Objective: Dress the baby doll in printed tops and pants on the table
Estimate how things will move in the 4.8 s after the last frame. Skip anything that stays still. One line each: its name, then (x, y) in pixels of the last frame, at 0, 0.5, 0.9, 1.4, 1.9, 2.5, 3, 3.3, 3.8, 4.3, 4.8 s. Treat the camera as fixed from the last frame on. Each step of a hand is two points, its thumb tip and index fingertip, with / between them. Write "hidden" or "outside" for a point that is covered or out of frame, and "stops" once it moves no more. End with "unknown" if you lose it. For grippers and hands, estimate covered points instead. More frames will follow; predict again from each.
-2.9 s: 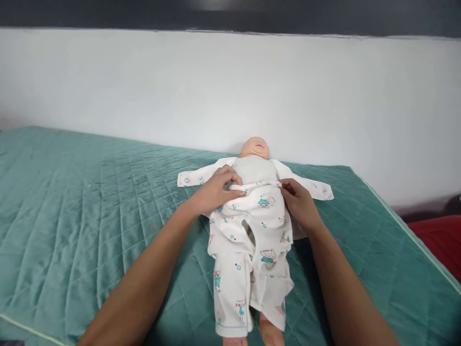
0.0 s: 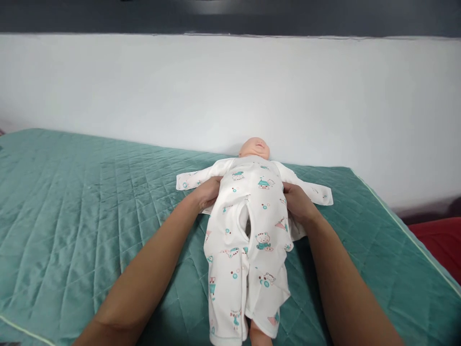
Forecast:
white printed baby pants: (246, 245) (246, 243) (248, 243) (248, 243) (249, 245) (254, 240) (250, 229) (248, 242) (249, 250) (253, 262) (256, 260)
left hand: (239, 184)/(238, 186) (236, 180)/(240, 182) (234, 178)/(240, 179) (224, 178)/(229, 179) (239, 168)/(234, 173) (241, 160)/(241, 160) (221, 184)/(229, 179) (205, 287)/(210, 279) (210, 345)/(218, 343) outside/(244, 344) outside/(276, 335)
right hand: (271, 194)/(265, 190) (273, 191)/(266, 188) (278, 188)/(271, 185) (278, 188)/(272, 185) (256, 170)/(261, 168) (263, 161)/(266, 165) (279, 200)/(276, 187) (280, 311)/(283, 294) (275, 331)/(268, 326) outside outside

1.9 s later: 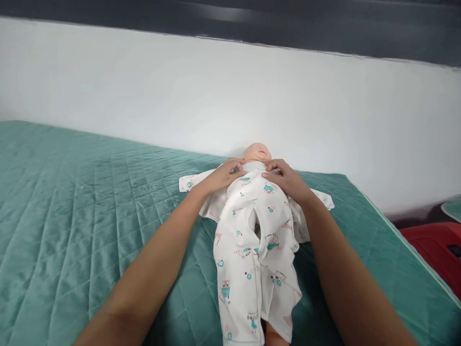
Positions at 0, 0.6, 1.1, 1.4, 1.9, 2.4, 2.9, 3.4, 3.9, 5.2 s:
white printed baby pants: (256, 250) (259, 245) (257, 233) (261, 247) (265, 256) (270, 268) (274, 266) (272, 266) (266, 256) (261, 254)
left hand: (247, 171)/(241, 176) (247, 164)/(246, 164) (228, 188)/(235, 182) (217, 296)/(222, 287) outside outside outside/(296, 344) outside outside outside
right hand: (263, 174)/(267, 172) (268, 165)/(271, 169) (286, 204)/(282, 192) (295, 318)/(299, 301) (293, 340)/(285, 335) outside outside outside outside outside/(249, 344)

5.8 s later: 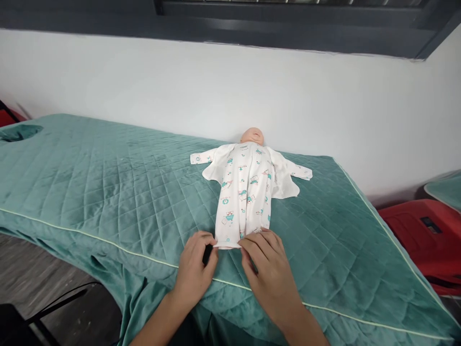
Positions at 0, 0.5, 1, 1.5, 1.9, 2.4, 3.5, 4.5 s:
white printed baby top: (281, 171) (281, 171) (281, 171) (281, 171) (281, 171) (281, 171) (282, 171) (252, 149)
left hand: (213, 246)/(217, 244) (206, 234)/(211, 232) (206, 231)/(212, 230) (221, 198)/(228, 187) (230, 196)/(238, 188) (239, 189)/(242, 178) (210, 174)/(207, 168) (256, 177)/(254, 181)
right hand: (246, 249)/(236, 245) (254, 247)/(255, 234) (260, 247)/(252, 246) (269, 227)/(267, 227) (266, 196)/(261, 196) (265, 193)/(260, 192) (280, 194)/(274, 193) (259, 180)/(268, 189)

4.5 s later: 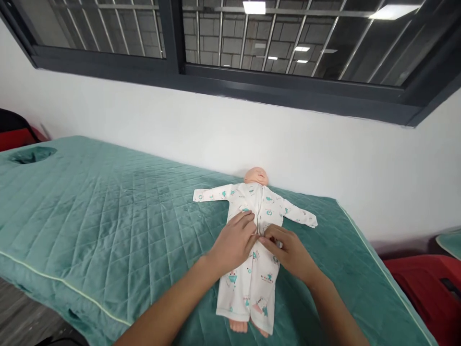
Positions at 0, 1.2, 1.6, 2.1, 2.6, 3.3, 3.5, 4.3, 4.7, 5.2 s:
left hand: (258, 234)/(257, 238) (256, 186)/(258, 190) (258, 182)/(260, 184) (256, 184)/(259, 186) (259, 185)/(259, 184) (253, 189)/(260, 184) (251, 188)/(259, 184) (252, 187)/(260, 185) (250, 186)/(260, 184) (249, 184)/(256, 183)
right hand: (261, 237)/(271, 247) (261, 191)/(262, 192) (264, 185)/(263, 187) (262, 186)/(258, 184) (258, 190)/(256, 186) stops

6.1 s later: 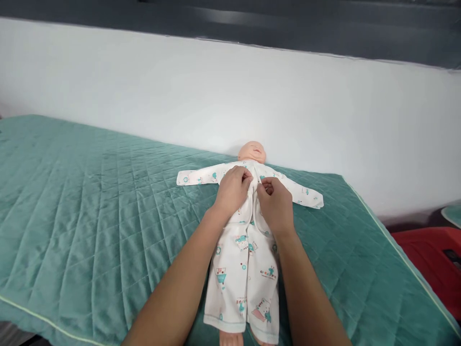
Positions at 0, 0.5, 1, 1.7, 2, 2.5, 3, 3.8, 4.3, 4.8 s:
left hand: (248, 177)/(250, 180) (253, 178)/(256, 178) (252, 181)/(254, 178) (250, 179)/(253, 177) (253, 180)/(256, 182) (255, 178)/(255, 179) (258, 177)/(259, 174) (252, 176)/(255, 176) (255, 194)/(251, 195) (255, 196)/(250, 199)
right hand: (260, 185)/(259, 186) (257, 180)/(256, 178) (254, 185)/(255, 180) (257, 182)/(260, 180) (257, 182)/(257, 182) (254, 184)/(257, 179) (253, 186)/(256, 180) (254, 187)/(256, 178) (262, 203)/(273, 209) (253, 194)/(263, 210)

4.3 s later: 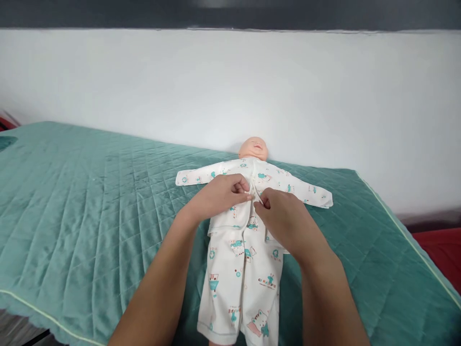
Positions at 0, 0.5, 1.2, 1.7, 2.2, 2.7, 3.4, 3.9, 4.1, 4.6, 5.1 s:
left hand: (252, 196)/(248, 196) (253, 197)/(247, 201) (252, 199)/(251, 200) (254, 202)/(249, 202) (243, 206)/(251, 203) (242, 205)/(250, 200) (247, 205)/(249, 199) (249, 197)/(245, 200) (250, 200)/(246, 202) (243, 185)/(245, 186) (244, 186)/(252, 186)
right hand: (261, 204)/(272, 212) (250, 195)/(262, 212) (254, 193)/(255, 211) (257, 189)/(256, 202) (257, 187)/(256, 201) (256, 187)/(256, 202) (256, 188)/(257, 202) (266, 182)/(262, 195) (268, 183)/(260, 190) (262, 184)/(255, 189) (267, 182)/(259, 186)

